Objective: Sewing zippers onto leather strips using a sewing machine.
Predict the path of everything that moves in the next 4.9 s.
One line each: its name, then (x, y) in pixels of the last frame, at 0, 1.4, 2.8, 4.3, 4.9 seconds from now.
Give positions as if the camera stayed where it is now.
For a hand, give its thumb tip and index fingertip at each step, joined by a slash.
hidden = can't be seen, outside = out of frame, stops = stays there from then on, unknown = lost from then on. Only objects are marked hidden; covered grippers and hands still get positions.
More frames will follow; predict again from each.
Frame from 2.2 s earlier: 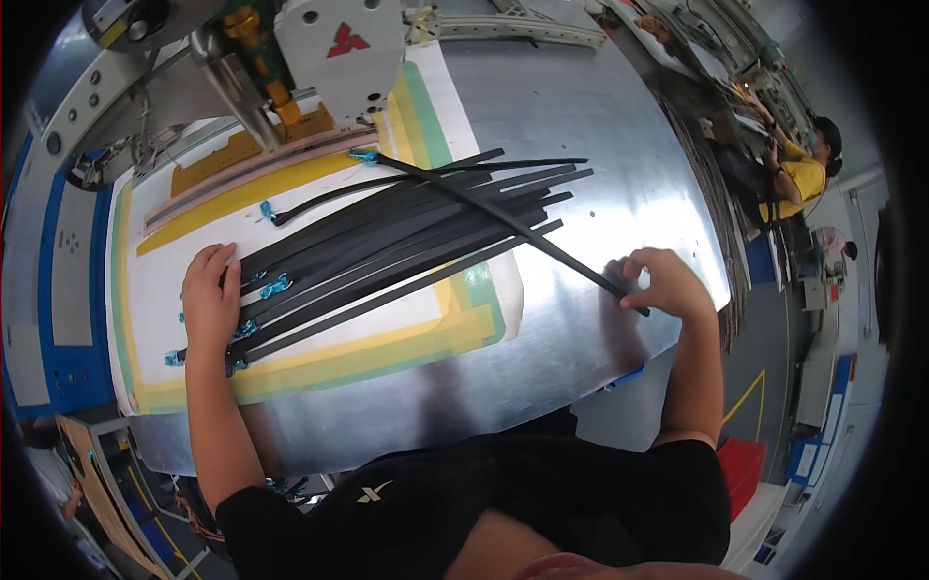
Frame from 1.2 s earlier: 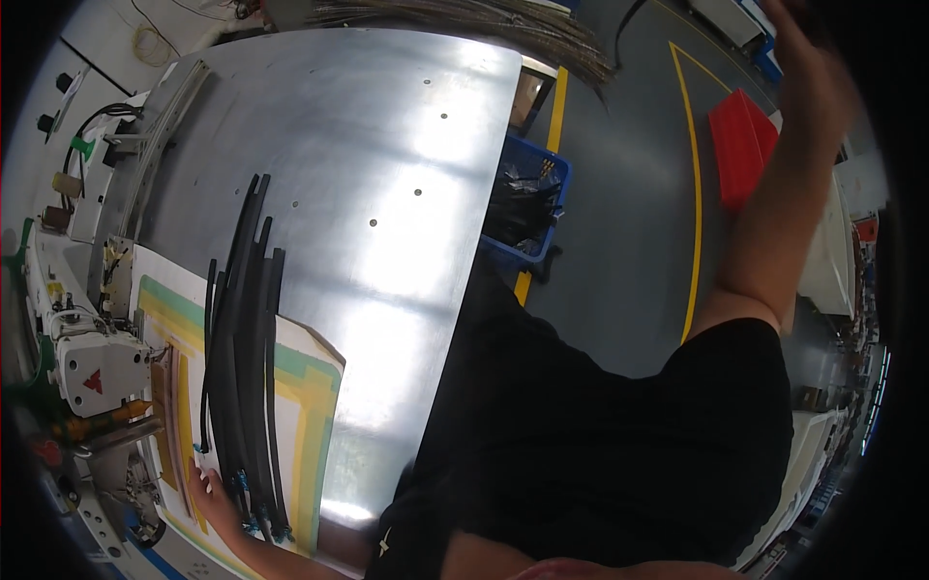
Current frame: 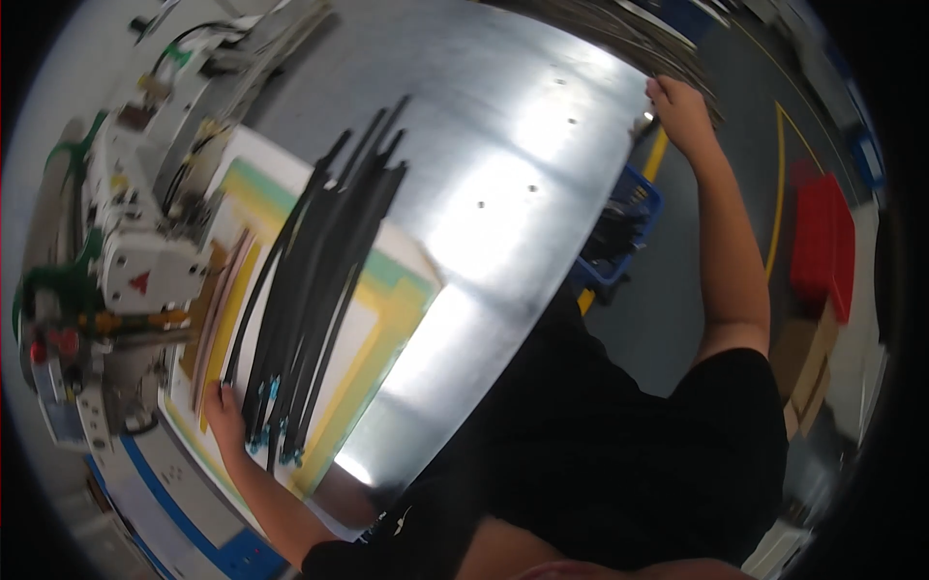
black strap with blue clasp: (264, 278) (276, 212) (258, 197) (282, 194) (307, 176)
left hand: (223, 384)/(221, 380) (229, 307)/(237, 309) (228, 316)/(223, 296) (225, 329)/(217, 299) (229, 328)/(215, 303)
right hand: (646, 87)/(652, 92) (251, 293)/(226, 279) (236, 270)/(229, 279) (302, 141)/(296, 118) (372, 65)/(382, 39)

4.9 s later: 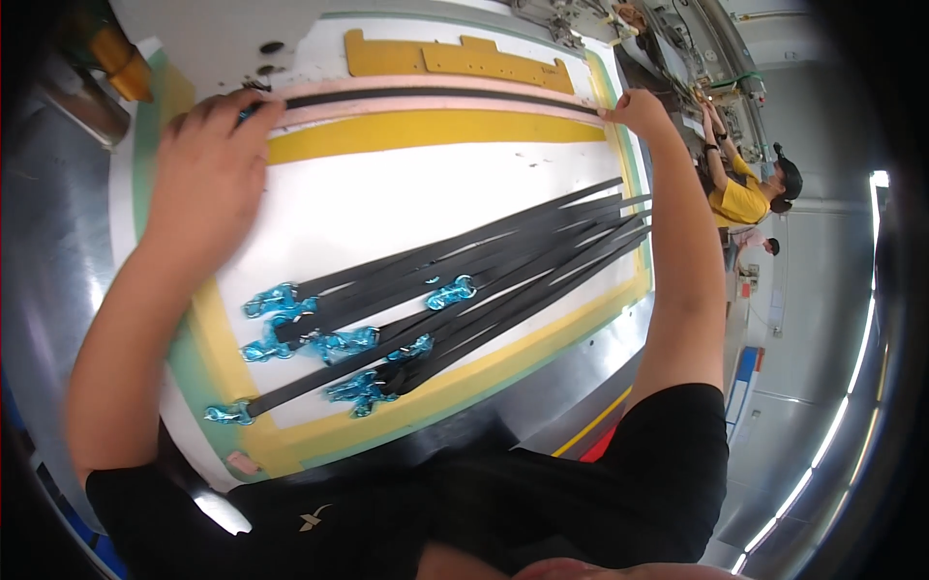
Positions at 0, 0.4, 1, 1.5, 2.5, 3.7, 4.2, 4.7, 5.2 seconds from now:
black strap with blue clasp: (450, 91) (412, 95) (425, 94) (450, 97) (441, 94) (436, 95) (430, 95) (425, 95) (432, 97)
small black thread snips: hidden hidden (335, 149) (310, 151) (295, 153) (303, 152) (312, 151) (320, 147) (311, 151)
left hand: (247, 149)/(273, 96) (243, 165)/(265, 103) (249, 181)/(254, 116) (216, 188)/(233, 125) (242, 191)/(232, 116) (246, 193)/(228, 120) (249, 195)/(231, 119) (254, 191)/(236, 116) (260, 192)/(239, 120)
right hand: (601, 116)/(625, 115) (507, 93)/(527, 97) (313, 151)/(305, 120) (310, 154)/(292, 127) (299, 154)/(283, 121) (306, 154)/(291, 126) (306, 153)/(287, 120) stops

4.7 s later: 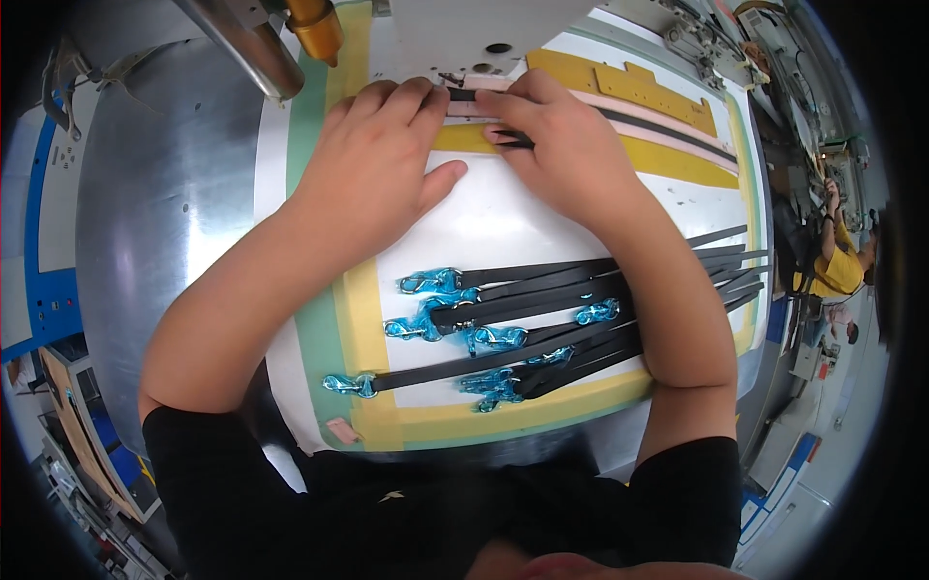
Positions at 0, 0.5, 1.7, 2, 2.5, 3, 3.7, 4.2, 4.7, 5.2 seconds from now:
black strap with blue clasp: (615, 116) (619, 119) (626, 114) (583, 105) (563, 97) (559, 95) (553, 90) (551, 89) (501, 81) (486, 81)
left hand: (447, 163)/(438, 90) (449, 165)/(436, 95) (468, 147)/(446, 99) (478, 148)/(456, 88) (501, 149)/(476, 84) (532, 165)/(495, 88) (576, 179)/(538, 90) (592, 188)/(553, 97) (598, 190)/(562, 95) (621, 196)/(583, 97)
right hand: (500, 136)/(485, 105) (500, 137)/(487, 105) (581, 132)/(557, 110) (599, 140)/(570, 110) (591, 135)/(561, 106) (597, 133)/(566, 106) (626, 133)/(601, 113) (642, 136)/(608, 110) (665, 139)/(638, 121) (657, 136)/(625, 117)

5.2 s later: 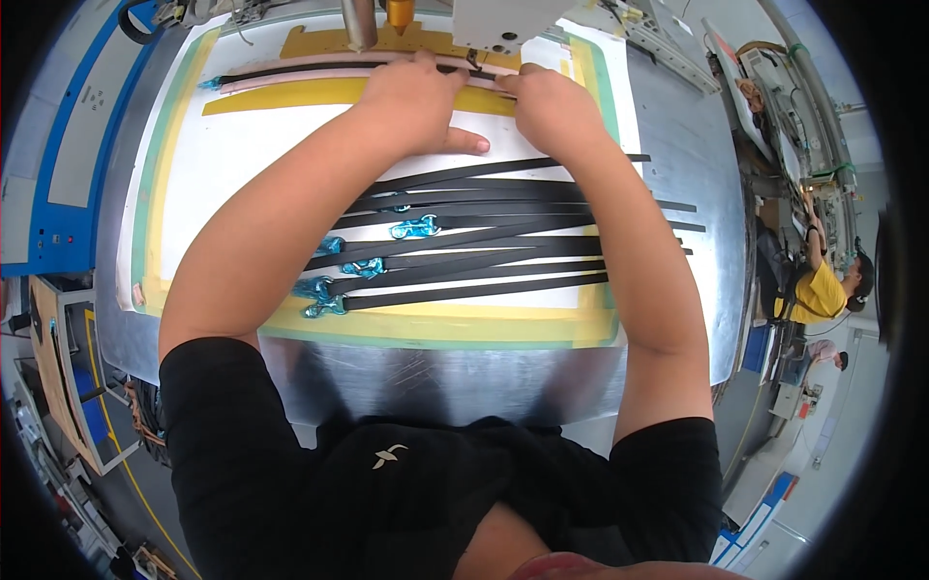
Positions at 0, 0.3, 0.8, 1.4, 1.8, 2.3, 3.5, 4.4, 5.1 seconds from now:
black strap with blue clasp: (363, 65) (366, 66) (366, 66) (381, 63) (362, 66) (369, 69) (361, 71) (377, 65) (506, 86)
bunch of black straps with blue clasps: (450, 232) (450, 232) (450, 232) (450, 232) (450, 232) (450, 232) (450, 232) (474, 229) (532, 231)
left hand: (483, 152)/(455, 73) (482, 147)/(455, 76) (504, 152)/(475, 78) (513, 154)/(488, 82) (491, 146)/(469, 81) (252, 106)/(224, 82) (240, 109)/(227, 87) (243, 104)/(227, 82) (339, 115)/(336, 72)
right hand: (530, 100)/(504, 88) (555, 105)/(525, 90) (558, 105)/(534, 95) (556, 116)/(527, 98) (551, 118)/(529, 95) (567, 123)/(542, 102) (524, 100)/(524, 87) (525, 276)/(505, 171) (544, 273)/(560, 190)

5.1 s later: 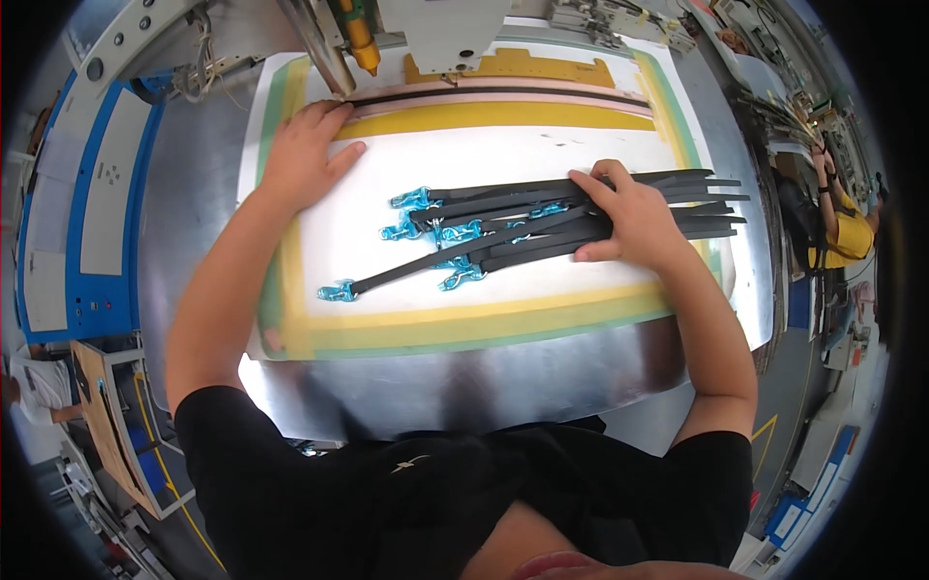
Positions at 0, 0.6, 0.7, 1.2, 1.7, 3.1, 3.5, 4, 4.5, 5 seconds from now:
black strap with blue clasp: (505, 90) (579, 92) (574, 90) (559, 88) (552, 91) (554, 89) (552, 89) (558, 90) (564, 90) (566, 90)
small black thread snips: hidden (543, 127) (515, 114) (515, 119) (496, 125) (501, 122) (504, 121) hidden hidden hidden
left hand: (357, 145)/(346, 107) (462, 147)/(446, 99) (466, 145)/(447, 94) (405, 118)/(402, 89) (433, 138)/(422, 95) (439, 134)/(423, 92) (443, 134)/(425, 92) (441, 136)/(425, 93) (442, 134)/(432, 96) (460, 129)/(442, 93)
right hand: (578, 259)/(577, 177) (515, 147)/(516, 109) (495, 126)/(503, 102) (491, 125)/(502, 108) (510, 121)/(485, 102) (506, 120)/(487, 98) (511, 119)/(488, 100) (522, 113)/(497, 97) (545, 109)/(530, 98) (545, 110)/(525, 95)

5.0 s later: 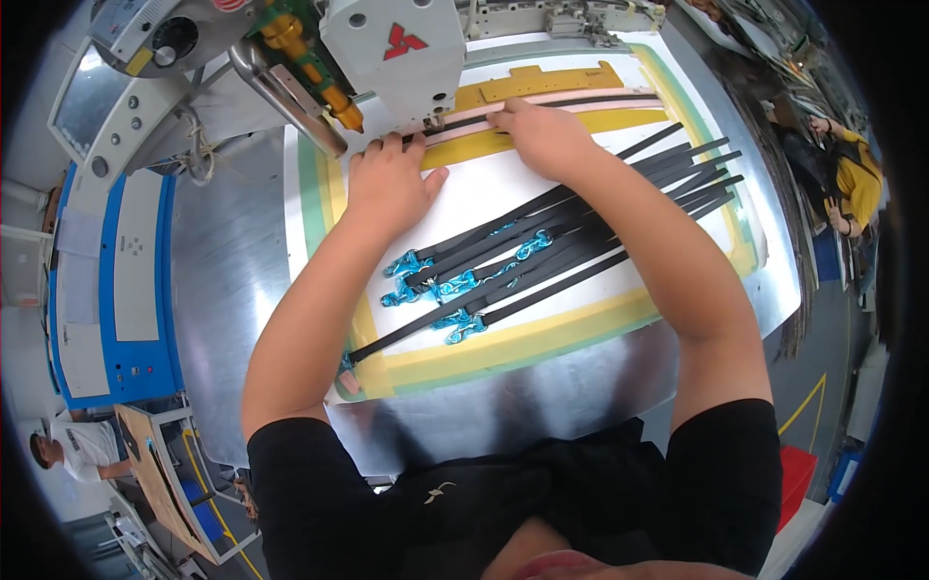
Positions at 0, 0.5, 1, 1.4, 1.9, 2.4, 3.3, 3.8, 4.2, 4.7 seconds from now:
black strap with blue clasp: (534, 107) (506, 111) (497, 115) (488, 114) (479, 116) (471, 118) (442, 122) (441, 124) (446, 123) (460, 125)
left hand: (439, 171)/(416, 138) (439, 172)/(411, 139) (457, 164)/(427, 131) (487, 158)/(456, 131) (496, 153)/(460, 128) (506, 146)/(475, 122) (515, 137)/(501, 117) (535, 134)/(519, 111) (545, 137)/(527, 111) (538, 136)/(520, 106)
right hand: (518, 132)/(496, 121) (506, 134)/(492, 128) (563, 126)/(536, 115) (554, 124)/(531, 116) (585, 120)/(558, 110) (570, 124)/(544, 113) (618, 112)/(590, 101) (610, 115)/(579, 102) (607, 119)/(579, 104) (600, 139)/(576, 126)

